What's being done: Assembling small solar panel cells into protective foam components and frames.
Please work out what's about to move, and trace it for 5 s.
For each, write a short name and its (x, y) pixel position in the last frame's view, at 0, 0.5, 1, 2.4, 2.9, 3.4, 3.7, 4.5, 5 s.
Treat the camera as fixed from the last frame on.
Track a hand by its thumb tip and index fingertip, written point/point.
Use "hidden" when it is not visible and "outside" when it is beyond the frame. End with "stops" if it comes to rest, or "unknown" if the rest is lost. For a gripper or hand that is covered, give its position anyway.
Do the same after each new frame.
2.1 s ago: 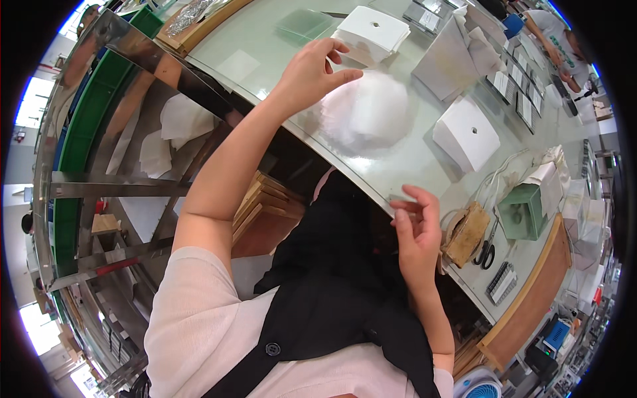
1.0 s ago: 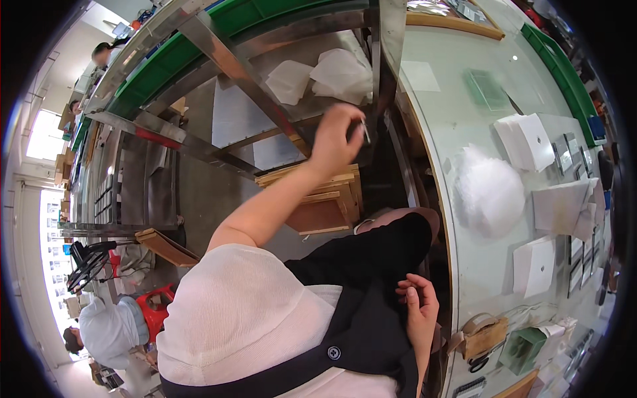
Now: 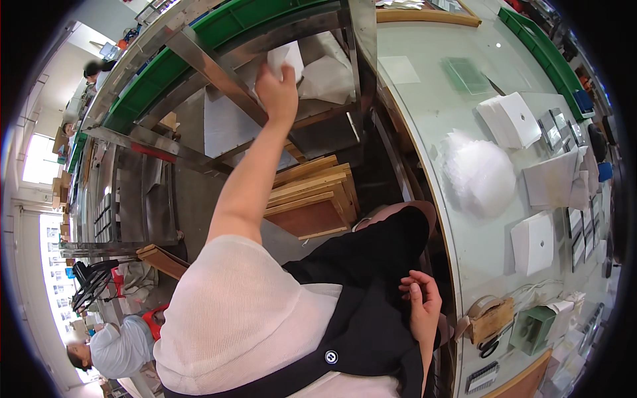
bundle of thin white sheets: (286, 61) (452, 251) (478, 292) (484, 296) (478, 294) stops
left hand: (288, 66)/(275, 65) (440, 241)/(457, 231) (483, 287)/(489, 274) (476, 321)/(502, 297) (461, 307)/(476, 305) (460, 302)/(487, 303) (464, 299)/(488, 297) (462, 315)/(488, 299) (459, 309)/(480, 293)
right hand: (413, 284)/(412, 273) (454, 273)/(475, 260) (482, 295)/(496, 287) (471, 301)/(496, 303) (486, 307)/(503, 285) (468, 298)/(490, 311) (482, 305)/(499, 307) (469, 300)/(501, 299) (467, 302)/(502, 310)

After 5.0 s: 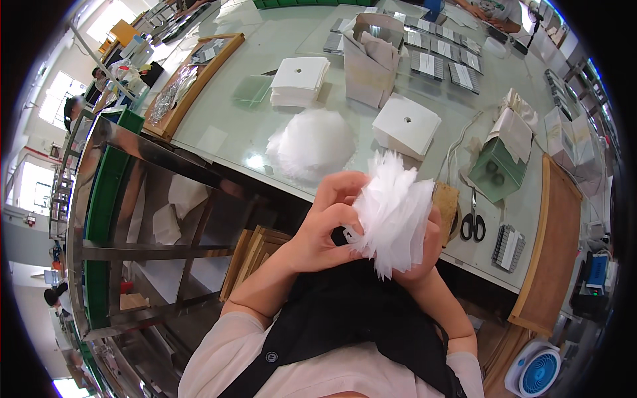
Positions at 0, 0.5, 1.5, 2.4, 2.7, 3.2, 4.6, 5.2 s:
bundle of thin white sheets: (391, 214) (371, 212) (367, 200) (552, 174) (437, 151) (485, 193) (370, 227) (368, 233)
left hand: (370, 250)/(362, 226) (380, 255)/(341, 185) (338, 203)/(338, 159) (275, 144)/(335, 119) (267, 150)/(328, 120) (278, 149)/(333, 120) (347, 172)/(353, 187) (350, 192)/(359, 194)
right hand: (372, 239)/(405, 212) (377, 220)/(406, 203) (389, 219)/(400, 187) (423, 149)/(439, 134) (435, 174)/(456, 116) (409, 163)/(414, 101) (394, 192)/(378, 153) (379, 218)/(384, 158)

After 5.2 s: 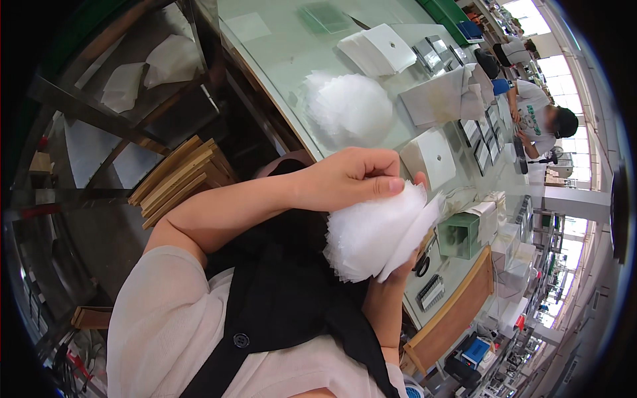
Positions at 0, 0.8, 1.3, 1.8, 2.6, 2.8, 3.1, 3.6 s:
bundle of thin white sheets: (380, 232) (432, 191) (400, 191) (395, 186) (406, 204) (408, 206) (394, 234) (392, 217)
left hand: (398, 192)/(392, 193) (390, 232)/(405, 179) (392, 199)/(396, 163) (393, 200)/(374, 158) (390, 221)/(390, 175) (401, 209)/(402, 178) (401, 189)/(404, 210) (405, 203)/(396, 196)
right hand: (411, 231)/(419, 176) (420, 208)/(477, 195) (419, 216)/(467, 191) (381, 213)/(425, 183) (395, 235)/(429, 201) (403, 229)/(434, 205) (413, 249)/(422, 217) (395, 235)/(413, 202)

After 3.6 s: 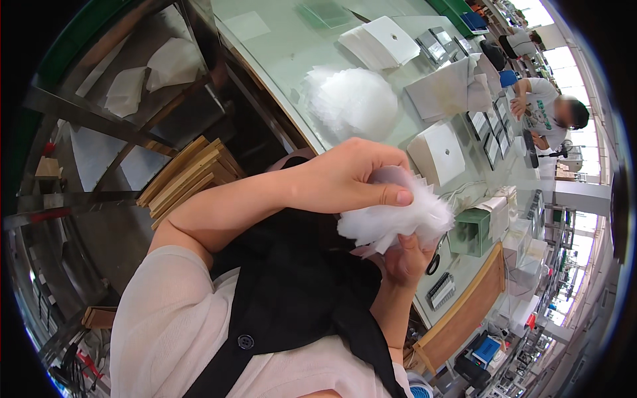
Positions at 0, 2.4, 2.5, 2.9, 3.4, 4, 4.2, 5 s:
bundle of thin white sheets: (398, 214) (473, 236) (544, 348) (529, 354) (393, 108) (362, 92) (366, 103) (366, 103)
left hand: (410, 200)/(401, 193) (374, 138)/(398, 150) (375, 130)/(406, 157) (369, 111)/(418, 137) (394, 96)/(390, 77) (374, 85)/(371, 64) (383, 72)/(381, 52) outside
right hand: (402, 233)/(421, 198) (482, 253)/(488, 233) (538, 302)/(542, 310) (460, 245)/(478, 213) (418, 117)/(422, 101) (388, 143)/(391, 112) (370, 136)/(371, 104) unknown

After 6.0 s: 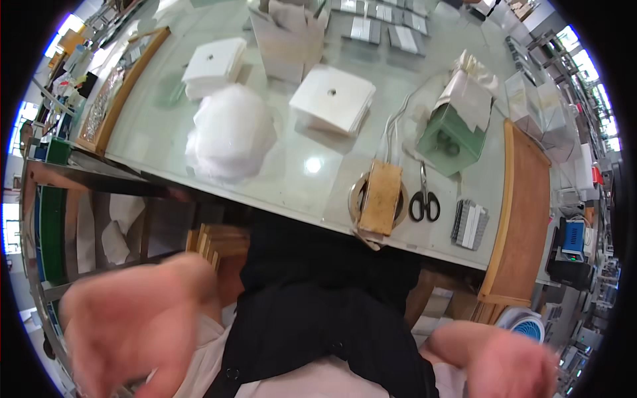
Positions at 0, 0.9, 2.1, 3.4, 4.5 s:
left hand: (168, 371)/(110, 355) (314, 198)/(313, 194) (320, 200)/(318, 197) (244, 135)/(242, 126) (354, 258)/(362, 246)
right hand: outside (430, 204)/(437, 199) (463, 122)/(474, 111) (392, 199)/(404, 180) (390, 231)/(382, 217)

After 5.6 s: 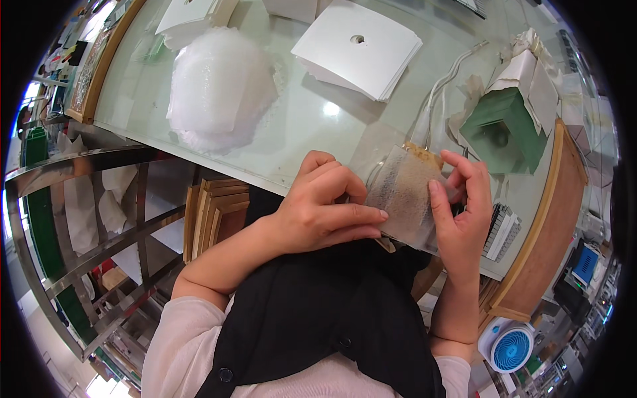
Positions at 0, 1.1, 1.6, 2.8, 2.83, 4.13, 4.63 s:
single translucent white sheet: (406, 197) (408, 193) (400, 197) (391, 188) (389, 187) (407, 198) (409, 199)
gray striped solar cell panel with white label: (502, 232) (502, 232) (498, 231) (402, 205) (400, 203) (409, 201) (409, 202)
left hand: (370, 233)/(381, 215) (353, 218)/(363, 205) (350, 211)/(357, 202) (352, 209)/(356, 193) (354, 211)/(358, 195) (360, 220)/(362, 209) (360, 220)/(362, 211)
right hand: (435, 185)/(445, 158) (405, 249)/(428, 230) (484, 263)/(516, 215) (398, 241)/(433, 153) (401, 236)/(437, 151) (458, 188)/(458, 171) (458, 189)/(458, 171)

